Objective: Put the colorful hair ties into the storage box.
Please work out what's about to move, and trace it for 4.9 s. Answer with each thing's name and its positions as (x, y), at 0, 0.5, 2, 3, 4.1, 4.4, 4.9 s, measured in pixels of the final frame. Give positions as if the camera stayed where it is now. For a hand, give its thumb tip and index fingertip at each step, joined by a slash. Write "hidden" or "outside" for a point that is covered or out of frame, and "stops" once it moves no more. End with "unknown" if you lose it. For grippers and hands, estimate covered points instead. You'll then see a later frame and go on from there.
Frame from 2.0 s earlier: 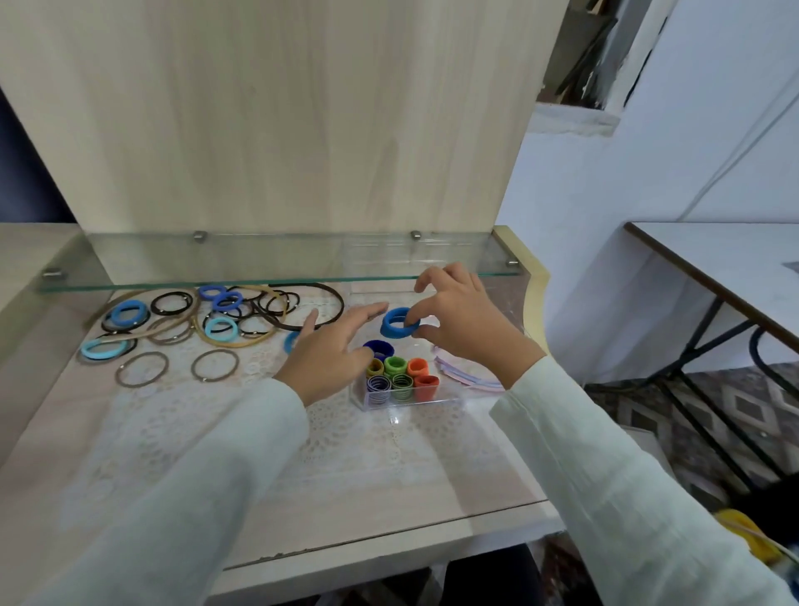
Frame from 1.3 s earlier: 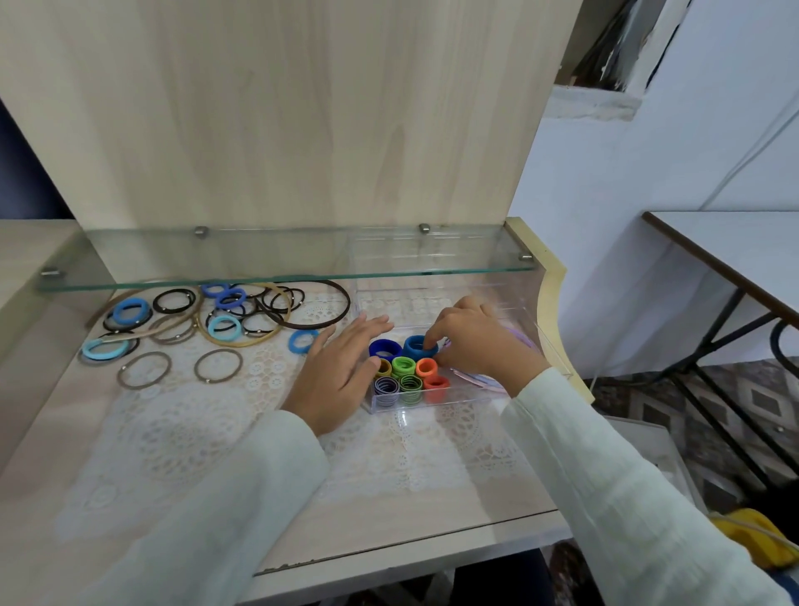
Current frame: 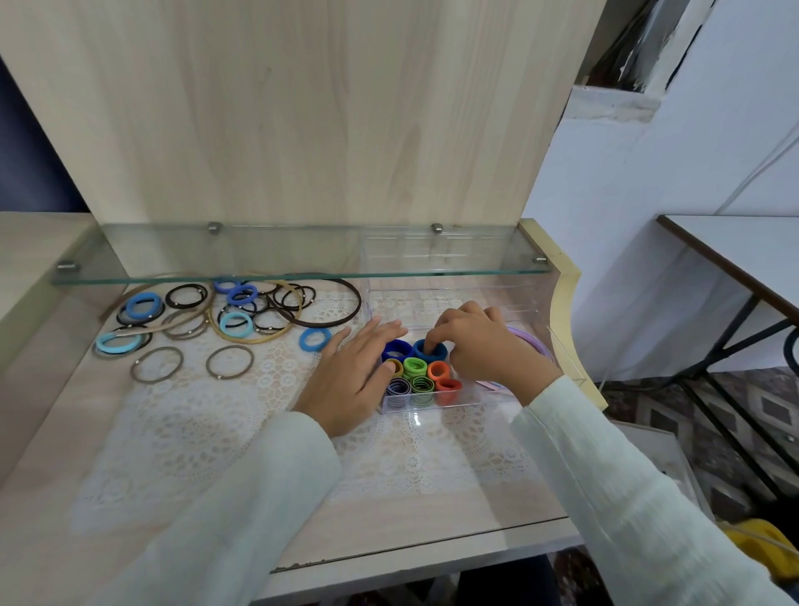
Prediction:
blue hair tie: (315, 339) (315, 339) (315, 339) (310, 343) (269, 384) stops
blue hair tie: (144, 305) (144, 305) (144, 305) (144, 305) (156, 301) (159, 298) (162, 303)
left hand: (388, 358)/(406, 327) (394, 359)/(404, 331) (244, 358)/(241, 327) (243, 357)/(246, 326) (149, 306)/(139, 309) (158, 310)/(151, 311) (158, 317)/(156, 310)
right hand: (455, 346)/(420, 346) (459, 340)/(436, 332) (294, 376)/(297, 346) (296, 371)/(303, 346) (301, 360)/(310, 331) stops

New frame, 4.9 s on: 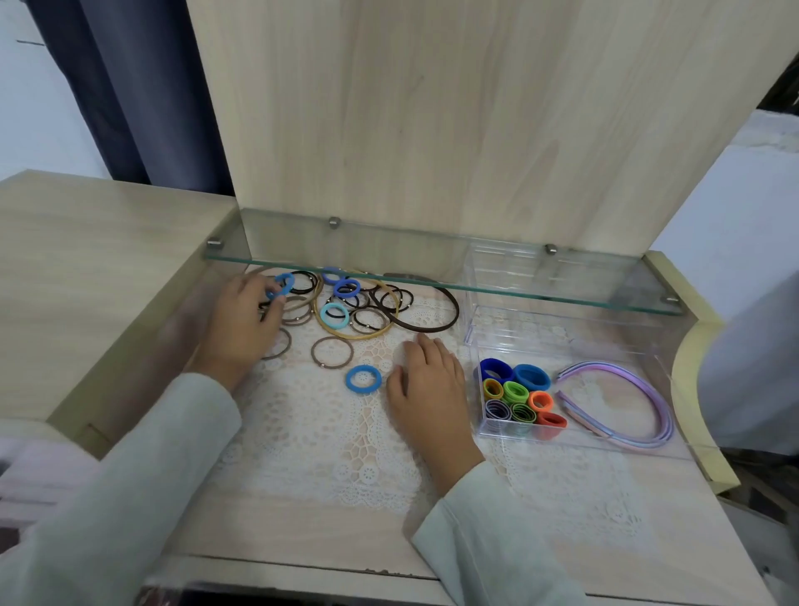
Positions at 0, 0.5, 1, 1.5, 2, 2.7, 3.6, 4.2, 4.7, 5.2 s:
blue hair tie: (280, 286) (362, 367) (364, 375) stops
turquoise hair tie: (241, 314) (241, 314) (241, 314) (241, 314) (243, 311) (250, 311) (325, 340) (364, 361) (363, 369) (364, 372)
left hand: (275, 299)/(274, 292) (350, 374)/(358, 365) (351, 387)/(356, 376) (252, 342)/(243, 323) (244, 331)/(235, 329) (240, 311)/(245, 311) (328, 346)/(323, 348) (376, 370)/(358, 362) (380, 377)/(354, 348) (381, 379)/(356, 342)

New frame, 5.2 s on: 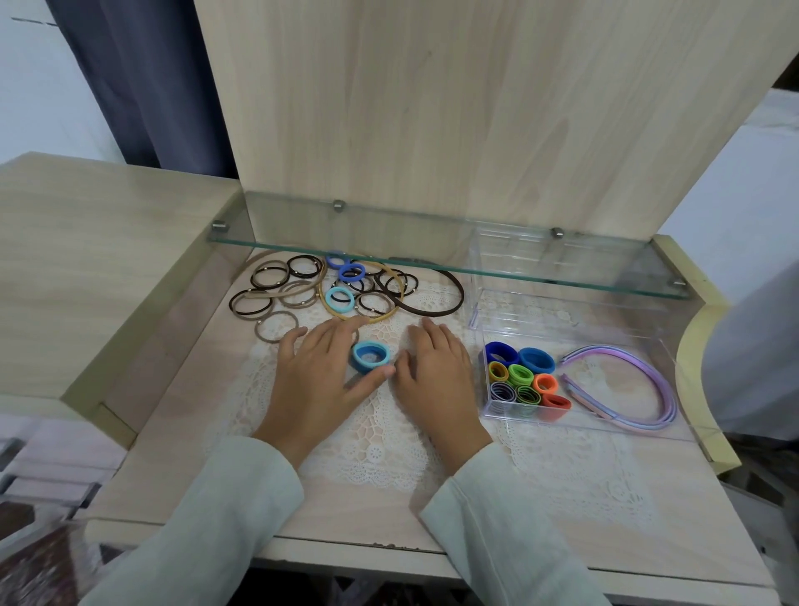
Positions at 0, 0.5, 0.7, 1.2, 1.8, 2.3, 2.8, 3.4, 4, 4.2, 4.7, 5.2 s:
blue hair tie: (371, 362) (371, 362) (371, 362) (369, 363) (376, 372) (429, 355) (507, 324) (501, 331) (499, 334) stops
blue hair tie: (371, 359) (371, 359) (371, 359) (369, 359) (376, 368) (429, 351) (507, 321) (501, 328) (499, 332) stops
turquoise hair tie: (371, 354) (371, 354) (371, 354) (370, 353) (377, 362) (429, 346) (507, 319) (501, 326) (499, 328) (498, 329) stops
left hand: (388, 361)/(363, 325) (341, 334)/(324, 303) (341, 334)/(325, 304) (335, 341)/(326, 303) (353, 376)/(370, 312) (404, 362)/(444, 320) (470, 344)/(495, 295) (474, 350)/(494, 326) (476, 354)/(488, 353) stops
right hand: (404, 350)/(413, 321) (399, 364)/(373, 336) (397, 372)/(367, 340) (388, 372)/(368, 353) (384, 375)/(374, 358) (455, 373)/(448, 361) (554, 371)/(530, 342) (512, 327)/(501, 317) (512, 329)/(506, 315) (512, 330)/(504, 316) (511, 315)/(494, 311) (502, 327)/(482, 325)

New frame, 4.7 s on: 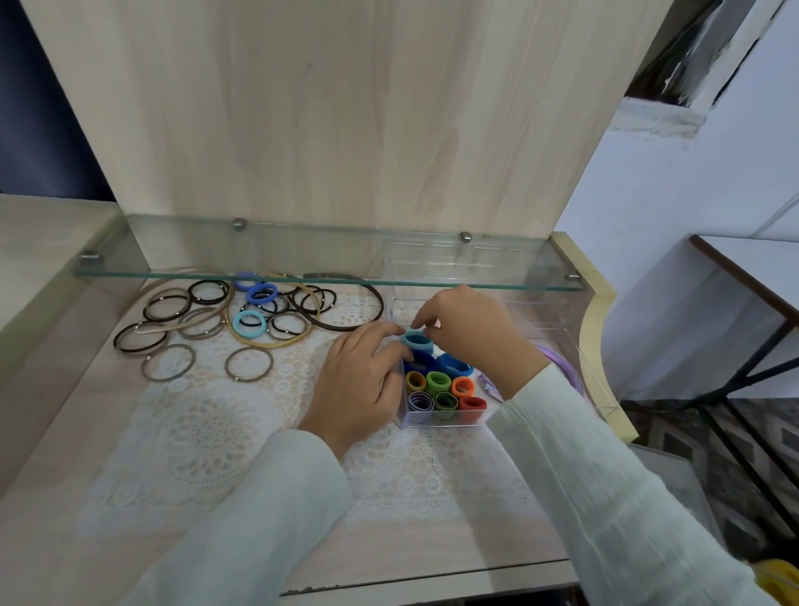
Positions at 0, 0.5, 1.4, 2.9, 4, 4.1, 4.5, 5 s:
turquoise hair tie: (250, 324) (250, 324) (250, 324) (250, 324) (250, 324) (250, 324) (238, 318) (199, 315)
left hand: (393, 366)/(406, 362) (391, 368)/(406, 361) (390, 351)/(393, 347) (286, 351)/(295, 327) (259, 359)/(262, 335) (257, 358)/(260, 334) (244, 358)/(257, 327) (216, 354)/(222, 321)
right hand: (426, 322)/(410, 320) (418, 334)/(400, 334) (437, 335)/(445, 329) (357, 352)/(370, 326) (292, 320)/(293, 297) (286, 318)/(283, 293) (262, 324)/(254, 292) (274, 322)/(258, 288)

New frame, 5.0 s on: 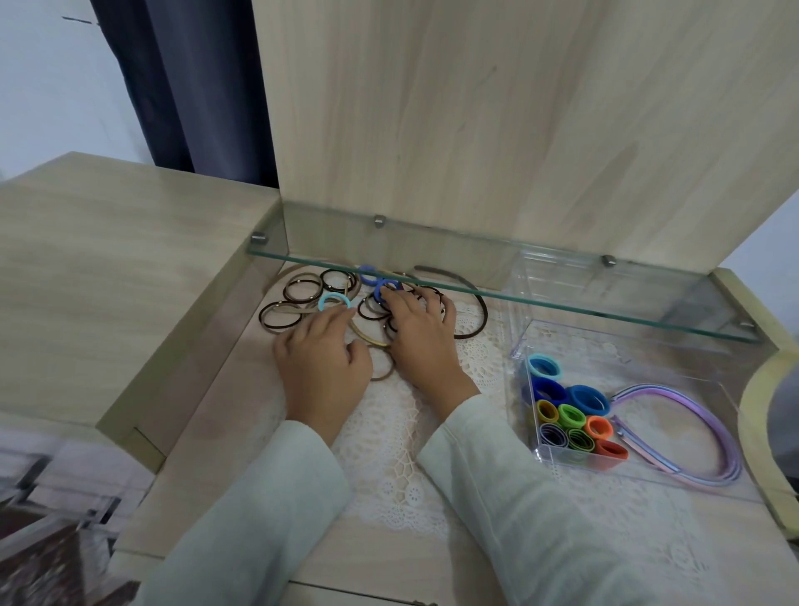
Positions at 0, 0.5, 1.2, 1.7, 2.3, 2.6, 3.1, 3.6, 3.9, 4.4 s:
turquoise hair tie: (333, 304) (331, 303) (334, 303) (330, 307) (326, 307) (326, 305) (327, 304) (327, 303) (325, 299) (348, 320)
royal blue hair tie: (387, 290) (387, 293) (412, 341) (376, 383) (382, 388) stops
royal blue hair tie: (371, 275) (371, 275) (371, 275) (371, 275) (371, 275) (368, 273) (369, 277) (390, 320) (403, 348) (413, 353)
left hand: (350, 344)/(354, 313) (354, 346)/(351, 314) (348, 337)/(350, 305) (345, 341)/(354, 315) (343, 343)/(348, 312) (343, 342)/(346, 310) (340, 341)/(345, 309) (341, 337)/(345, 309) (337, 339)/(341, 311) (350, 347)/(354, 343)
right hand: (398, 321)/(386, 285) (393, 323)/(376, 302) (424, 358)/(411, 346) (390, 398)/(376, 391) (391, 303)/(389, 277) (371, 294)/(363, 278) (377, 293)/(367, 287) (405, 327)/(389, 314) (418, 356)/(402, 342) (413, 369)/(413, 356)

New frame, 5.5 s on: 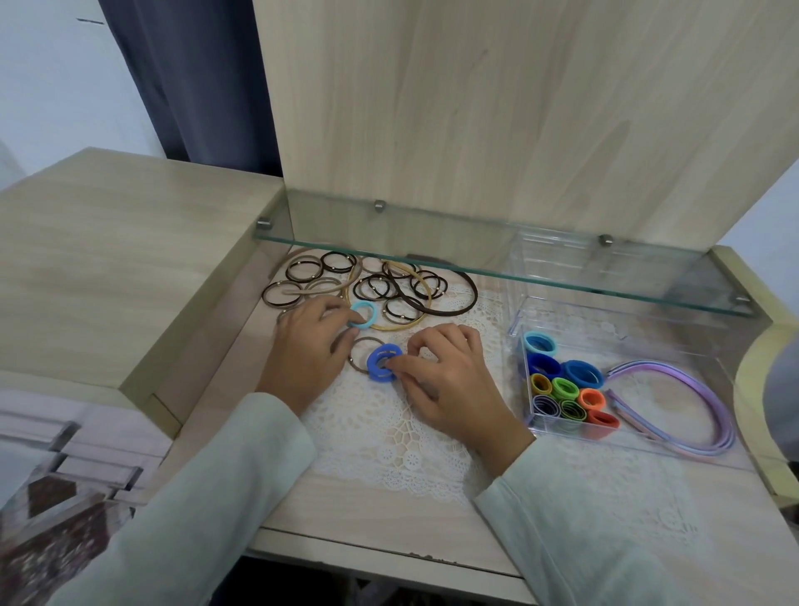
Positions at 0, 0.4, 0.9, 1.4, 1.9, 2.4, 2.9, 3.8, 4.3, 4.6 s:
turquoise hair tie: (362, 314) (358, 312) (372, 309) (389, 355) (389, 359) (388, 359) (386, 359) (398, 356) (433, 347) (496, 331)
royal blue hair tie: (383, 367) (383, 367) (383, 367) (383, 367) (383, 367) (383, 367) (384, 367) (395, 361) (429, 350) (489, 333)
royal blue hair tie: (386, 359) (387, 362) (388, 363) (388, 363) (388, 363) (388, 363) (385, 364) (397, 360) (433, 350) (496, 333)
left hand: (349, 330)/(353, 319) (346, 324)/(350, 315) (355, 323)/(359, 314) (370, 369)/(376, 362) (372, 376)/(377, 366) (360, 380)/(374, 356) (349, 359)/(354, 332) (362, 348)/(372, 320) (404, 360)/(431, 312) (461, 343)/(493, 305)
right hand: (400, 365)/(391, 359) (400, 368)/(391, 362) (430, 339)/(423, 334) (431, 340)/(426, 332) (429, 342)/(426, 332) (420, 373)/(397, 337) (417, 378)/(389, 359) (418, 368)/(404, 354) (451, 363)/(444, 353) (511, 337)/(507, 331)

